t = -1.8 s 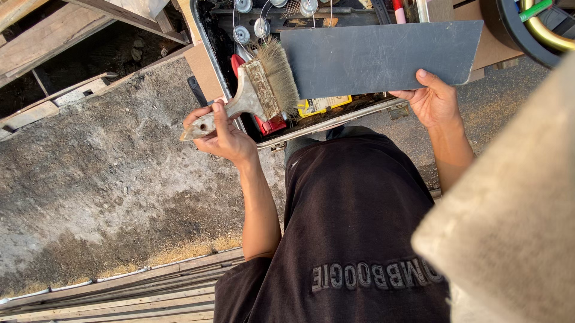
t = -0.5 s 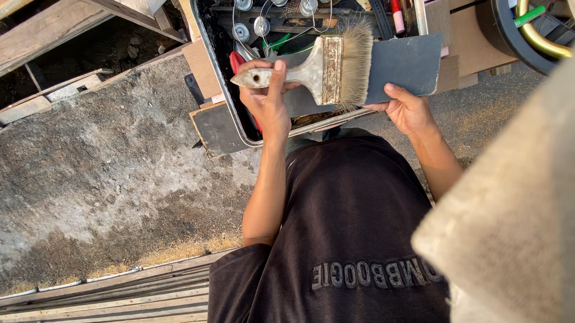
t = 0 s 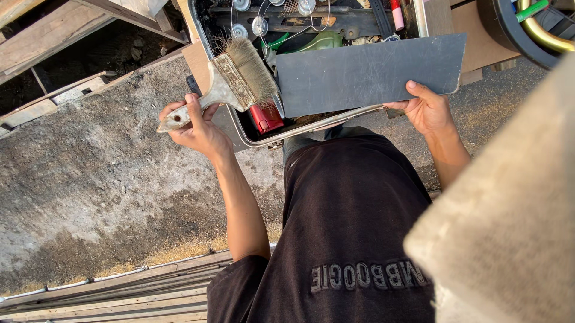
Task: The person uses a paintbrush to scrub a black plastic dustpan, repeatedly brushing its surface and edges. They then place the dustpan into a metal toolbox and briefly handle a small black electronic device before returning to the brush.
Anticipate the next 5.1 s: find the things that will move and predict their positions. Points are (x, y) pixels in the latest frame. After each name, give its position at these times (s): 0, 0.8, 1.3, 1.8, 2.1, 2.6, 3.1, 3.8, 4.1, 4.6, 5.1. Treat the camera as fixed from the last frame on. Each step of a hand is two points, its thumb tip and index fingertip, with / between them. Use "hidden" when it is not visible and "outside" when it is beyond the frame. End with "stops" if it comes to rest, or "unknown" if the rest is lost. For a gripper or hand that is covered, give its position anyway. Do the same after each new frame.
wide worn paintbrush: (228, 86) (235, 96) (303, 77) (318, 66) (329, 70) (267, 83) (252, 92) (254, 113) (293, 76) (277, 109) (258, 92)
flat black plastic trowel-like dustpan: (370, 75) (374, 72) (361, 83) (378, 83) (385, 80) (371, 71) (371, 65) (379, 67) (387, 73) (387, 54) (340, 84)
left hand: (187, 97)/(180, 102) (196, 105)/(187, 107) (267, 79)/(258, 77) (275, 71)/(266, 67) (292, 74)/(284, 71) (226, 93)/(218, 92) (218, 95)/(208, 96) (239, 70)/(233, 71) (325, 73)/(316, 63) (337, 104)/(340, 90) (313, 94)/(318, 87)
right hand: (411, 82)/(397, 75) (416, 82)/(405, 68) (391, 90)/(380, 78) (385, 96)/(375, 83) (392, 95)/(384, 76) (402, 82)/(393, 70) (411, 77)/(399, 66) (416, 59)/(414, 40) (415, 36)/(402, 29) (421, 36)/(395, 28) (408, 73)/(368, 84)

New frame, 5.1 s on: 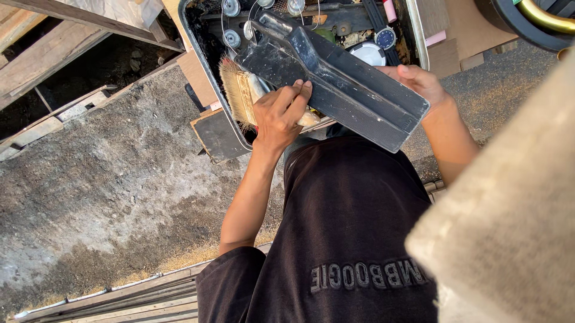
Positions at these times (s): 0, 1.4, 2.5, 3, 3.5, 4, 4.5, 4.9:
wide worn paintbrush: (250, 95) (259, 99) (271, 74) (270, 83) (214, 57) (293, 33) (266, 27) (287, 26)
flat black plastic trowel-like dustpan: (332, 81) (349, 57) (340, 64) (342, 62) (345, 66) (337, 82) stops
left hand: (305, 93)/(309, 85) (224, 96)/(218, 93) (238, 70)/(226, 69) (227, 72)/(220, 74) (186, 59)/(178, 64) (252, 28)/(240, 23) (235, 18)/(219, 11) (248, 23)/(233, 16)
right hand: (400, 64)/(361, 79) (370, 88)/(365, 64) (366, 95)/(358, 71) (365, 93)/(360, 72) (367, 96)/(362, 72) (355, 102)/(355, 80) (360, 108)/(362, 87) (359, 107)/(359, 84)

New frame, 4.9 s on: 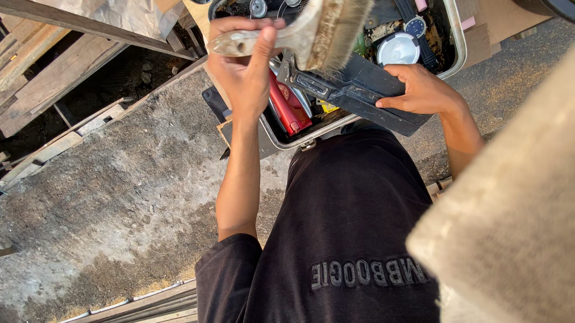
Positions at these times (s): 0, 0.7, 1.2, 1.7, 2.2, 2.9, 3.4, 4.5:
wide worn paintbrush: (307, 32) (269, 27) (263, 28) (321, 49) (228, 36) (269, 62) (291, 72) (255, 60)
flat black plastic trowel-like dustpan: (354, 86) (355, 83) (356, 83) (359, 92) (354, 80) (360, 74) stops
left hand: (269, 32)/(254, 26) (231, 29)/(216, 29) (233, 25)/(219, 24) (298, 40)/(282, 32) (193, 36)/(184, 39) (244, 61)/(228, 62) (267, 65)/(250, 64) (213, 50)/(199, 50)

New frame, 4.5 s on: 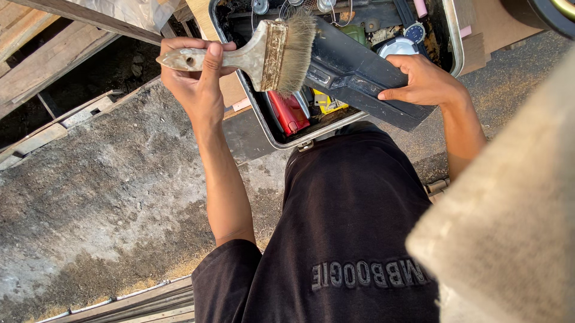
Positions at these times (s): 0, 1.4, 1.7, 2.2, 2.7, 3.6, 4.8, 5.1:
wide worn paintbrush: (257, 57) (281, 53) (278, 40) (269, 43) (268, 42) (273, 54) (282, 81) (277, 76)
left hand: (214, 44)/(199, 43) (269, 64)/(251, 62) (270, 51)/(253, 49) (256, 52)/(236, 49) (254, 51)/(235, 50) (245, 50)/(231, 49) (240, 52)/(232, 57) (238, 48)/(232, 55)

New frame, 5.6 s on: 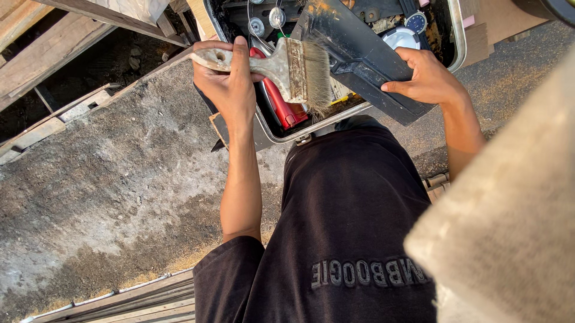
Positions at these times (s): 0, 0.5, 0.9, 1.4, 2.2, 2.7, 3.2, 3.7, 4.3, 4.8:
wide worn paintbrush: (279, 68) (270, 64) (281, 68) (288, 56) (255, 51) (256, 52) (257, 55) (265, 76) (268, 83) (268, 79)
flat black plastic trowel-like dustpan: (363, 63) (359, 62) (362, 61) (368, 67) (371, 75) (372, 79) stops
left hand: (239, 38)/(233, 46) (229, 37)/(223, 45) (243, 39)/(234, 45) (252, 37)/(241, 40) (209, 30)/(201, 32) (214, 29)/(203, 31) (218, 33)/(208, 37) (251, 50)/(235, 49) (251, 58)/(235, 56) (251, 57)/(236, 57)
right hand: (383, 90)/(383, 67) (377, 89)/(376, 65) (381, 88)/(380, 64) (384, 96)/(384, 73) (398, 102)/(393, 83) (402, 105)/(391, 83) (403, 106)/(392, 83) (399, 105)/(391, 85) stops

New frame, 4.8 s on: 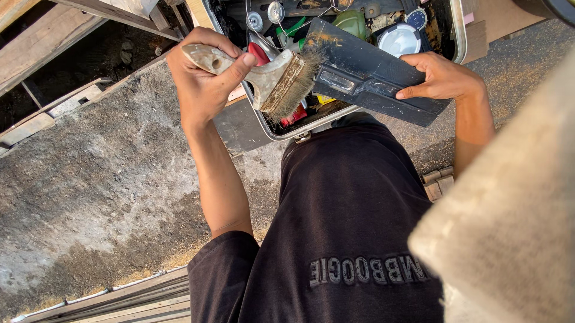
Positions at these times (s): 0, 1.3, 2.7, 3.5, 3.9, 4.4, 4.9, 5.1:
wide worn paintbrush: (268, 77) (293, 46) (333, 67) (335, 39) (342, 48) (347, 53) (351, 78) (328, 41)
flat black plastic trowel-like dustpan: (372, 77) (378, 56) (374, 43) (374, 35) (384, 34) (388, 33) (390, 28) (384, 30)
left hand: (250, 54)/(235, 54) (254, 34)/(240, 39) (314, 47)/(300, 58) (316, 21)/(305, 33) (322, 30)/(309, 38) (333, 34)/(319, 40) (345, 50)/(331, 54) (309, 27)/(297, 35)
right hand: (398, 99)/(390, 80) (393, 86)/(390, 62) (374, 64)/(385, 25) (374, 50)/(380, 14) (385, 48)/(392, 11) (388, 44)/(396, 10) (395, 30)/(406, 0) (392, 35)/(399, 7)

